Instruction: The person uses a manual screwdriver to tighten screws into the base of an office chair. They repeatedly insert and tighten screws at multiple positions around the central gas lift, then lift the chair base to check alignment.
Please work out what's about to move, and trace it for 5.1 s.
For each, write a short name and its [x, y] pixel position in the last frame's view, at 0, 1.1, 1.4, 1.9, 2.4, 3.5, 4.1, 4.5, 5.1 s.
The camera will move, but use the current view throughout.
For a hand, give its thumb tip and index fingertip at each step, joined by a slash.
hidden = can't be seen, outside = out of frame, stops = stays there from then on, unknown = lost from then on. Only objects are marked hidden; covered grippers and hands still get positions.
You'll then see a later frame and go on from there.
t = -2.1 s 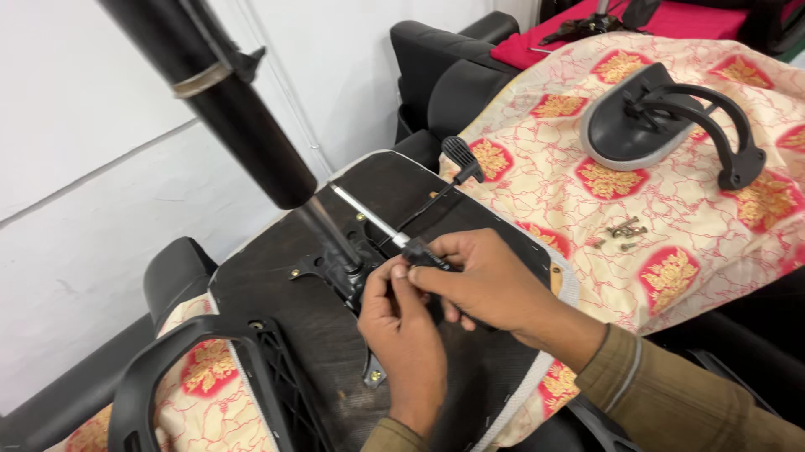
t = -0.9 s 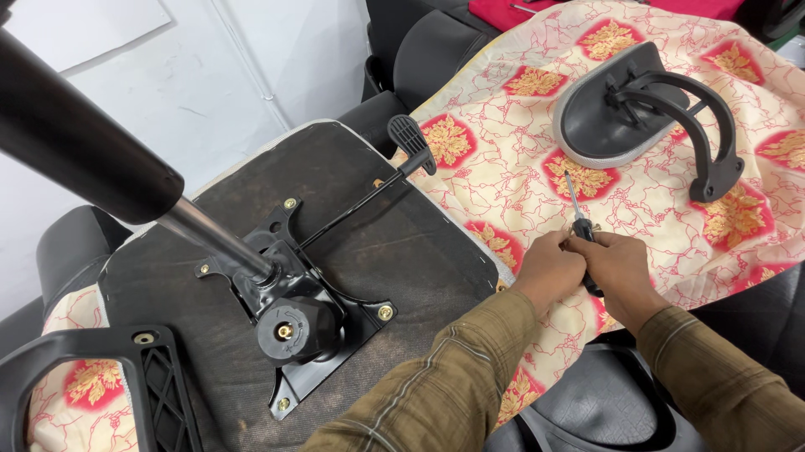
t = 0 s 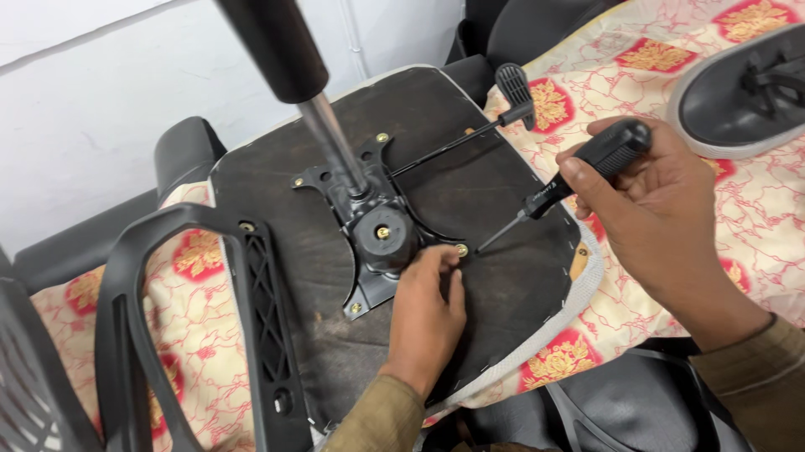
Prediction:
black-handled screwdriver: [560, 188] [250, 374] [235, 392] [244, 390] [321, 322] [295, 271] [281, 277] [259, 285] [239, 276]
black plastic chair armrest: [195, 308] [39, 422] outside [43, 418] [51, 394] outside stops
left hand: [461, 270]/[458, 248] [95, 343]/[101, 346] outside outside outside [346, 335]/[343, 321] stops
right hand: [571, 163]/[588, 132] [204, 415]/[225, 390] [200, 431]/[215, 412] [205, 429]/[219, 410] [272, 328]/[303, 343] [247, 250]/[269, 278] [228, 262]/[252, 286] [194, 262]/[244, 305] [177, 281]/[211, 308]

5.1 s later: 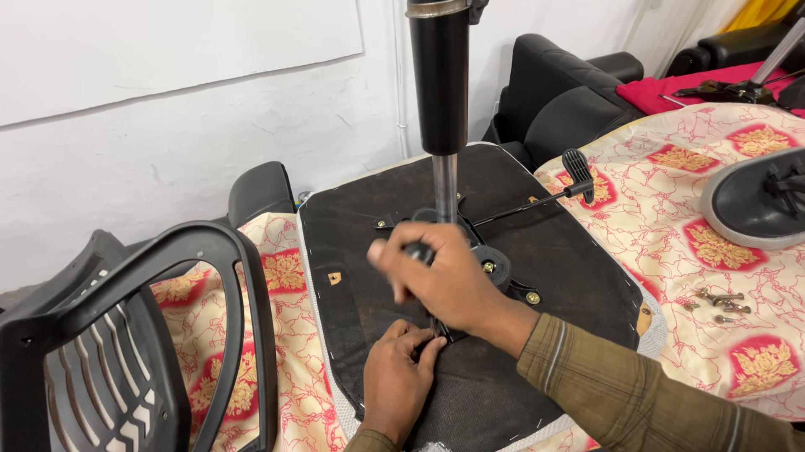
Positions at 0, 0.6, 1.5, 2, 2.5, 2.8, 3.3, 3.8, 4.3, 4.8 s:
black-handled screwdriver: [418, 261] [431, 286] [437, 288] [433, 286] [431, 291] [431, 295] [431, 297] [427, 272] stops
left hand: [441, 342]/[433, 335] [440, 340]/[436, 329] [439, 340]/[434, 329] [438, 315]/[448, 307] [441, 316]/[436, 314] [440, 318]/[450, 306] [443, 321]/[442, 316] [443, 320]/[441, 317] [437, 315]/[443, 304] [443, 321]/[451, 317]
right hand: [373, 258]/[387, 285] [444, 295]/[424, 283] [412, 267]/[437, 237] [420, 279]/[398, 235] [422, 282]/[398, 232] [422, 285]/[396, 236] [414, 289]/[386, 249] stops

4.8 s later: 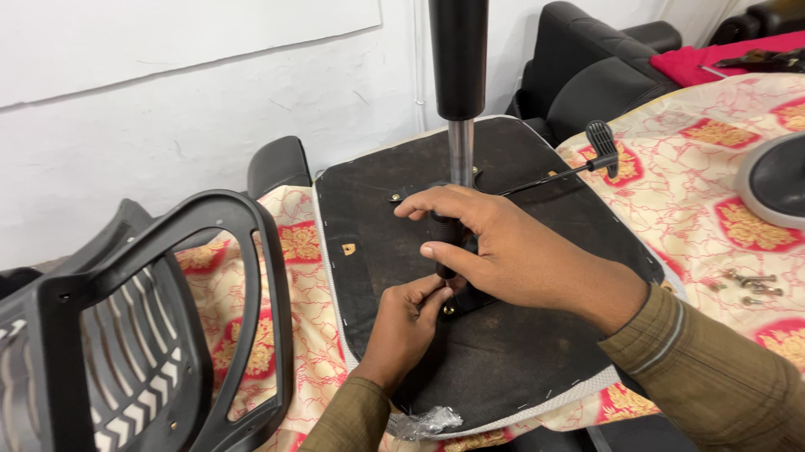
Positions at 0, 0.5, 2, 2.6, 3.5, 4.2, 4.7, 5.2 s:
left hand: [452, 292]/[459, 288] [456, 295]/[450, 292] [459, 301]/[469, 292] [454, 295]/[465, 283] [451, 297]/[447, 292] stops

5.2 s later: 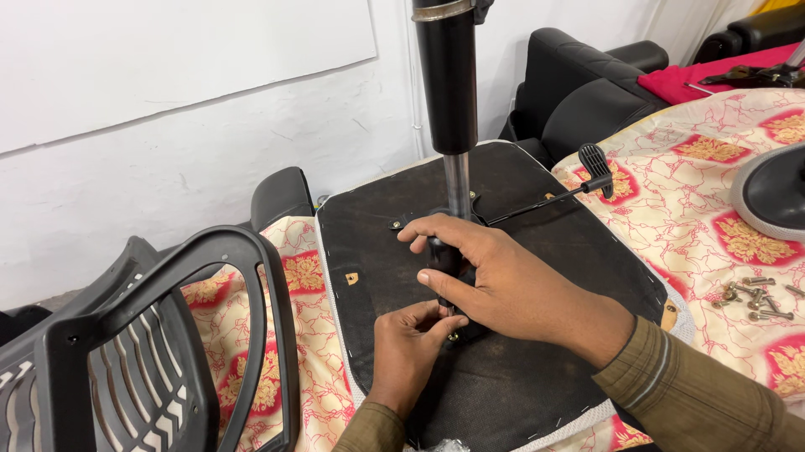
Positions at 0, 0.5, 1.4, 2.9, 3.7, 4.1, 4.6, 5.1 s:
left hand: [460, 320]/[452, 318] [457, 320]/[455, 316] [452, 316]/[453, 313] [454, 312]/[456, 301] [455, 316]/[448, 312] [443, 314]/[451, 303] stops
right hand: [425, 282]/[402, 237] [421, 283]/[398, 237] [427, 280]/[404, 236] [422, 284]/[398, 235] [418, 284]/[393, 239] [414, 289]/[389, 243] [399, 240]/[360, 172] [430, 148]/[410, 55]

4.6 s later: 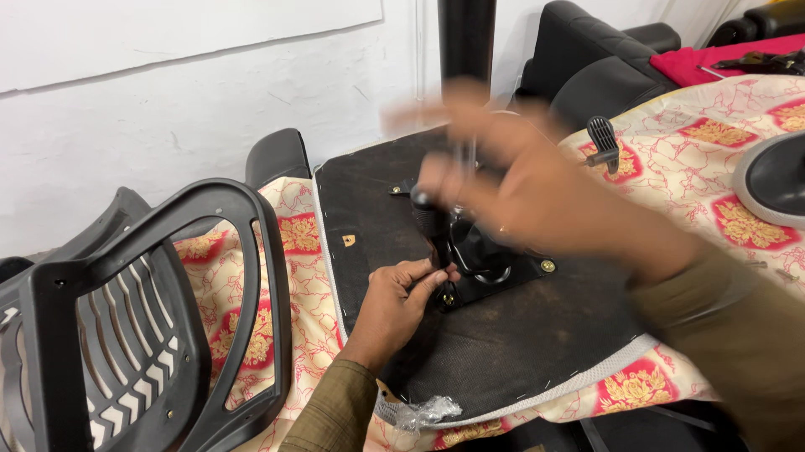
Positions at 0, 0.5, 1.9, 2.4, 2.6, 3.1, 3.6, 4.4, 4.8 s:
black-handled screwdriver: [435, 234] [434, 228] [449, 242] [447, 241] [447, 243] [453, 245] [443, 235] [447, 239] [451, 242]
left hand: [443, 277]/[452, 273] [444, 276]/[453, 268] [452, 273]/[450, 258] [452, 275]/[460, 267] [451, 270]/[454, 256] [459, 271]/[453, 259] [448, 271]/[453, 260] [456, 271]/[454, 264] [454, 274]/[462, 267]
right hand: [408, 178]/[373, 100] [445, 81]/outside [429, 225]/[410, 176] [423, 226]/[402, 179] [424, 223]/[406, 168] [423, 233]/[420, 172] [444, 230]/[431, 175] [444, 230]/[433, 178] [443, 232]/[430, 181]

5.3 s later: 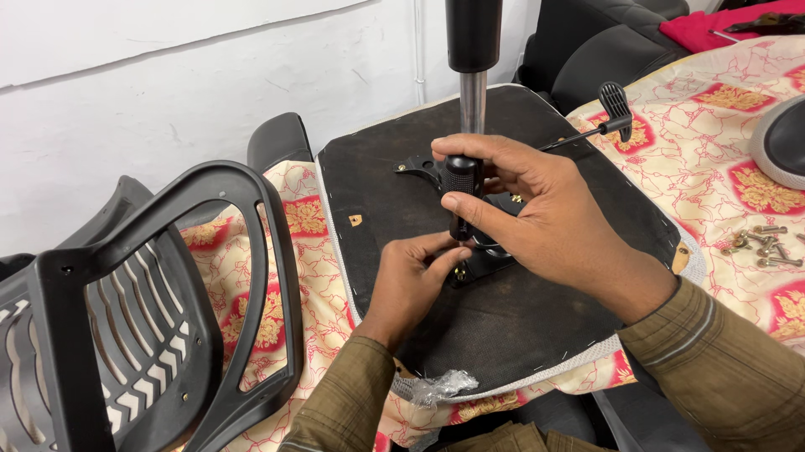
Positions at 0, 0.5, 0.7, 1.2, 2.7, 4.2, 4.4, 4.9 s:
black plastic chair armrest: [170, 299] [170, 299] [170, 299] [170, 299] [170, 299] [52, 298] [74, 295] [124, 289]
left hand: [466, 252]/[471, 244] [469, 251]/[465, 245] [468, 251]/[471, 242] [464, 253]/[473, 241] [469, 245]/[469, 238] outside/[1, 232] outside [95, 345]/[80, 331]
right hand: [452, 207]/[439, 148] [457, 206]/[444, 146] [457, 208]/[444, 148] [457, 205]/[441, 142] [453, 198]/[438, 131] [432, 208]/[416, 149] stops

